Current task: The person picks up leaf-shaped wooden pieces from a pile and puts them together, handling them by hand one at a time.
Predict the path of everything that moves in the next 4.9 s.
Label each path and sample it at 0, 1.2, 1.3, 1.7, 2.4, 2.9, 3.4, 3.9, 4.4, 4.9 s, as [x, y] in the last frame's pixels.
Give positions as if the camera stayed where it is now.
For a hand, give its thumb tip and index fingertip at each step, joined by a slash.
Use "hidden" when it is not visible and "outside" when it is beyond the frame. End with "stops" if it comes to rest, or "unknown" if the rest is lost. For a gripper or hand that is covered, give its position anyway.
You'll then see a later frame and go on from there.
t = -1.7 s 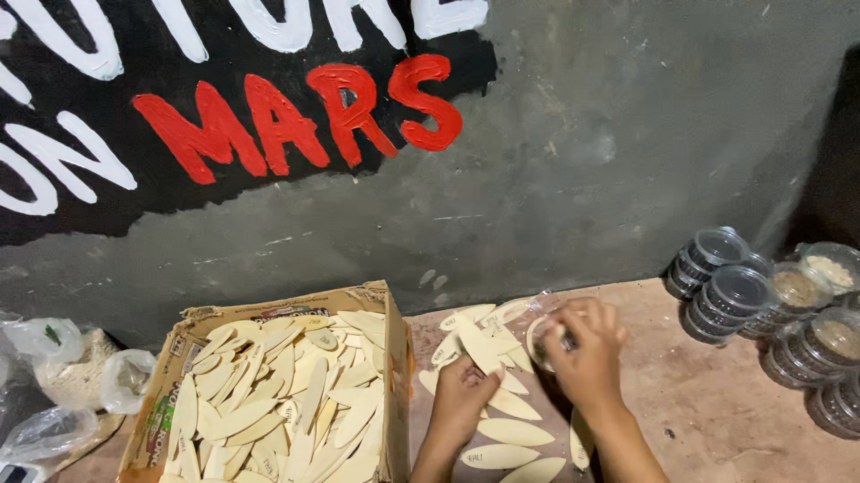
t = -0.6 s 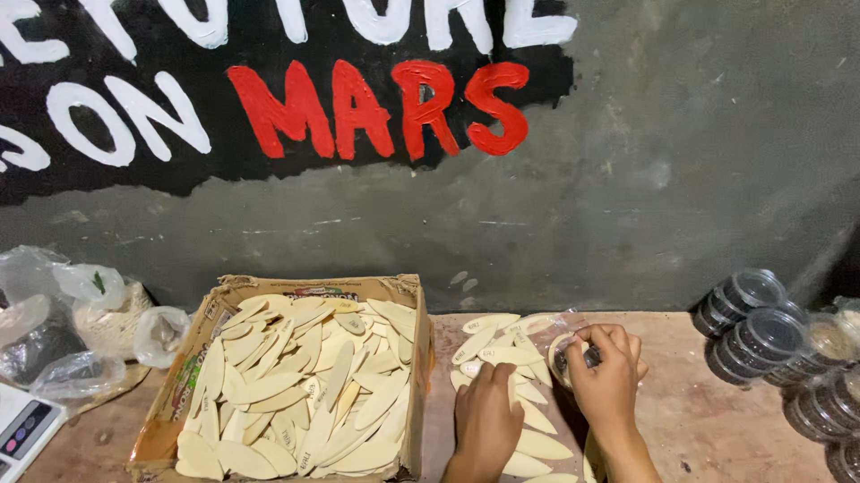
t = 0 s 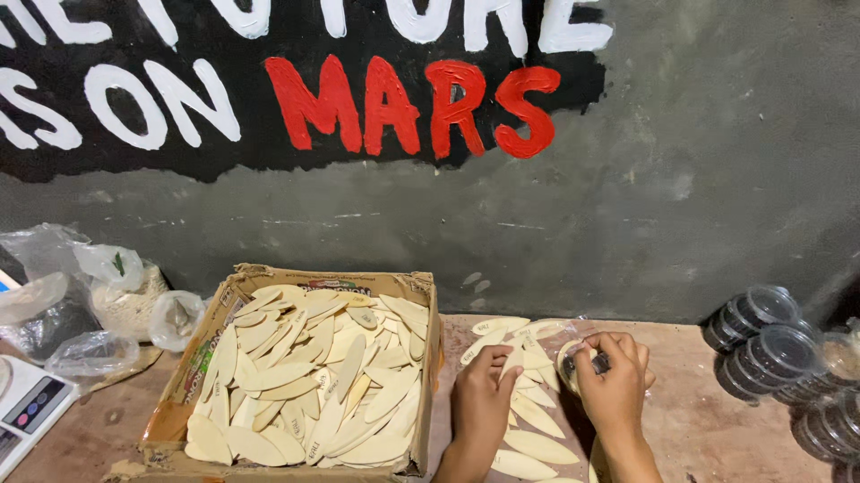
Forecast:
small leaf-shaped wooden piece: hidden hidden hidden [362, 358] [514, 359] [498, 362] [498, 361] [510, 359] [502, 360] [488, 357]
thin cream tape roll: [578, 366] [575, 369] [574, 371] [568, 371] [555, 377] [541, 377] [538, 376] [538, 373] [534, 380] [533, 387]
left hand: [519, 370]/[512, 352] [445, 352]/[448, 336] [373, 329]/[368, 309] [377, 369]/[368, 349] [537, 362]/[539, 354] [521, 361]/[521, 364] [521, 366]/[518, 369] [509, 370]/[510, 362] [506, 368]/[504, 366] [495, 359]/[494, 357]
right hand: [582, 353]/[582, 352] [569, 355]/[567, 353] [564, 356]/[565, 352] [557, 359]/[556, 357] [538, 363]/[538, 368] [520, 367]/[518, 371] [522, 378]/[523, 365] [526, 378]/[524, 362] [523, 380]/[515, 368] [515, 366]/[518, 374]

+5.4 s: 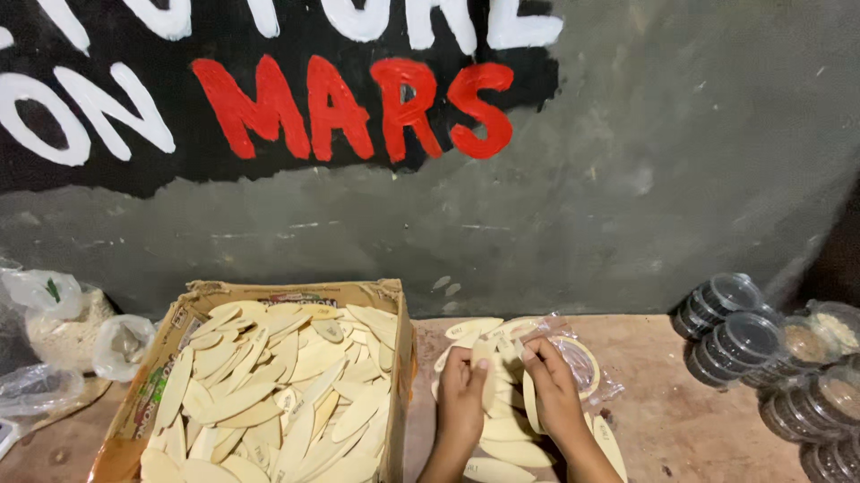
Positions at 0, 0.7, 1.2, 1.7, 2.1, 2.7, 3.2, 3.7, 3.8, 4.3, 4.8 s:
small leaf-shaped wooden piece: [484, 372] [499, 371] stops
thin cream tape roll: [533, 393] [524, 403] [524, 407] [523, 407] [521, 407] hidden hidden hidden hidden [534, 384] hidden
left hand: [484, 361]/[482, 368] [497, 366]/[505, 365] [497, 366]/[505, 367] [498, 368]/[506, 367] [499, 377]/[509, 368] [497, 369]/[511, 371] [495, 370]/[510, 371] [500, 372]/[514, 372] [500, 372]/[516, 372] [497, 365]/[504, 368] [492, 364]/[505, 369]
right hand: [527, 352]/[526, 367] [514, 357]/[515, 378] [513, 359]/[514, 378] [514, 358]/[515, 377] [512, 361]/[511, 375] [509, 370]/[517, 381] [511, 368]/[519, 380] [512, 368]/[520, 381] [513, 367]/[522, 377] [518, 385]/[525, 361] [514, 367]/[521, 376]

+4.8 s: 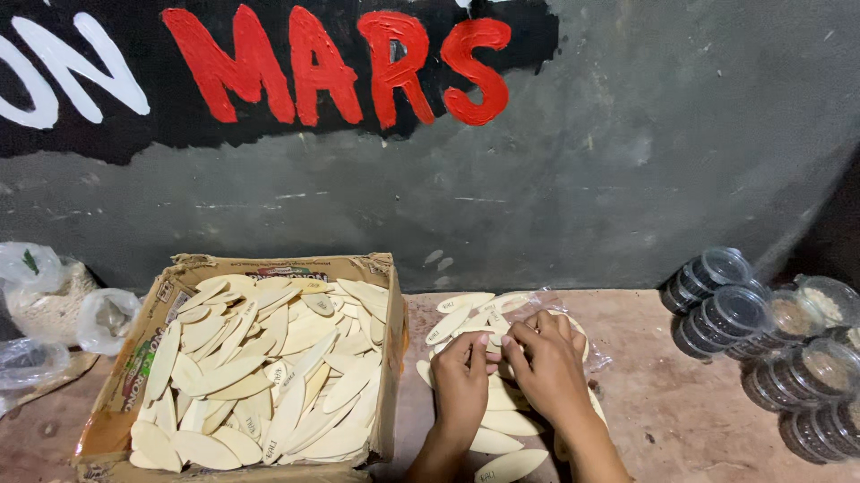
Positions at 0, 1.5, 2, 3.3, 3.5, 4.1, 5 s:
small leaf-shaped wooden piece: [493, 345] [491, 340] [482, 339] [488, 342] [479, 342] [481, 341] [473, 338]
thin cream tape roll: hidden hidden [516, 356] hidden hidden hidden [528, 381]
left hand: [483, 337]/[496, 342] [475, 335]/[493, 332] [473, 331]/[476, 334] [483, 334]/[482, 336] [484, 335]/[474, 336] [487, 335]/[486, 326] [481, 331]/[481, 327]
right hand: [504, 340]/[511, 349] [500, 338]/[507, 334] [493, 358]/[513, 329] [500, 338]/[505, 339] [494, 342]/[498, 333] [497, 348]/[506, 343] [501, 344]/[503, 353]

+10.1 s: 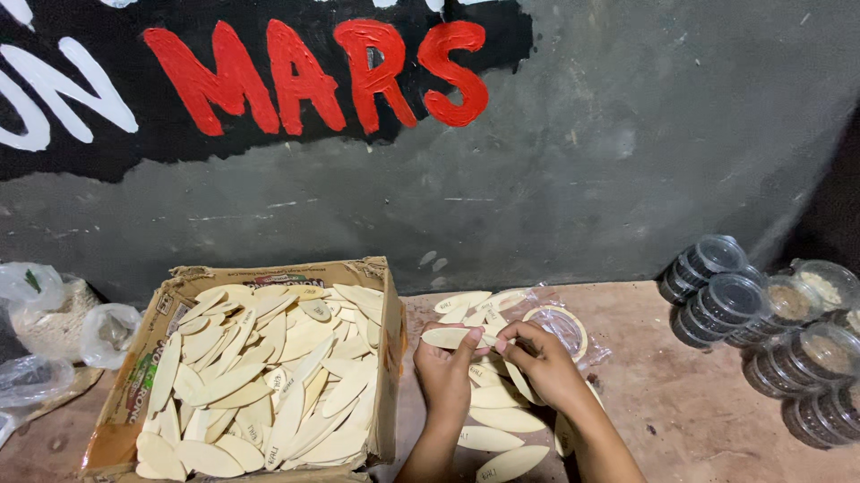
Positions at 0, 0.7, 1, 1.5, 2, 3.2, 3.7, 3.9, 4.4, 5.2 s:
small leaf-shaped wooden piece: [458, 338] [459, 339] [460, 339] [457, 334] [457, 333] [478, 352] [481, 359] [482, 363] [469, 342] [456, 356]
thin cream tape roll: [523, 377] [525, 378] [525, 378] [520, 374] [517, 374] [518, 355] [514, 352] [513, 353] [503, 354] [498, 360]
left hand: [476, 330]/[463, 331] [479, 330]/[464, 331] [479, 330]/[468, 327] [487, 334]/[486, 338] [487, 334]/[477, 330] [495, 344]/[488, 352] [487, 330]/[487, 346] [491, 331]/[491, 346] [487, 338]/[478, 318] [477, 341]/[466, 341]
right hand: [499, 345]/[501, 350] [503, 347]/[502, 352] [501, 345]/[505, 354] [498, 342]/[500, 351] [496, 341]/[498, 351] [499, 346]/[500, 347] [492, 344]/[493, 339] [496, 345]/[500, 344] [490, 343]/[495, 329] [488, 353]/[486, 338]

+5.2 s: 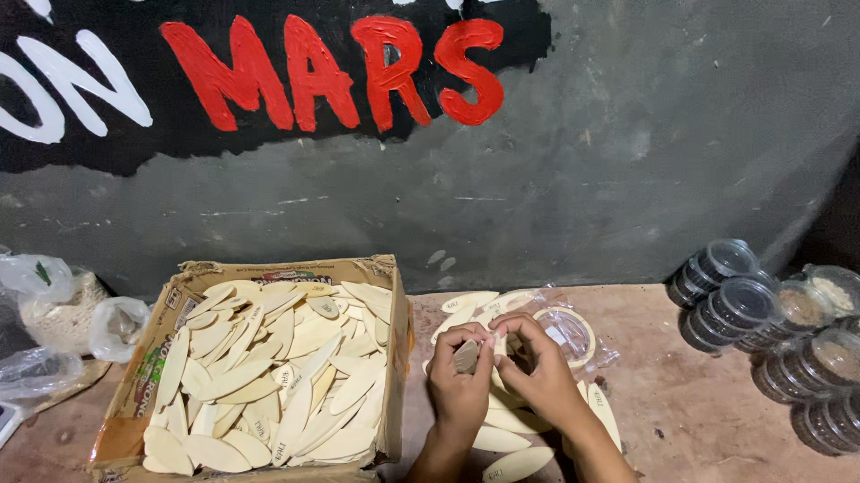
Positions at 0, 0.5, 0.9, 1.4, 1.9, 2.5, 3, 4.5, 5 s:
small leaf-shaped wooden piece: [466, 356] [465, 350] [479, 349] [488, 353] stops
thin cream tape roll: [508, 361] [516, 372] [523, 376] [509, 379] [509, 379] [510, 379] [515, 359] [514, 386] [512, 385]
left hand: [488, 341]/[476, 341] [486, 339]/[475, 334] [467, 329]/[477, 332] [478, 336]/[487, 335] [480, 340]/[487, 340] [488, 336]/[492, 345] [480, 333]/[485, 337] [472, 338]/[479, 339] [469, 338]/[476, 340]
right hand: [498, 354]/[496, 339] [505, 341]/[505, 344] [510, 337]/[507, 341] [497, 343]/[500, 347] [497, 344]/[497, 349] [495, 342]/[501, 352] [505, 367]/[513, 341] [495, 350]/[497, 362] [494, 351]/[495, 364]

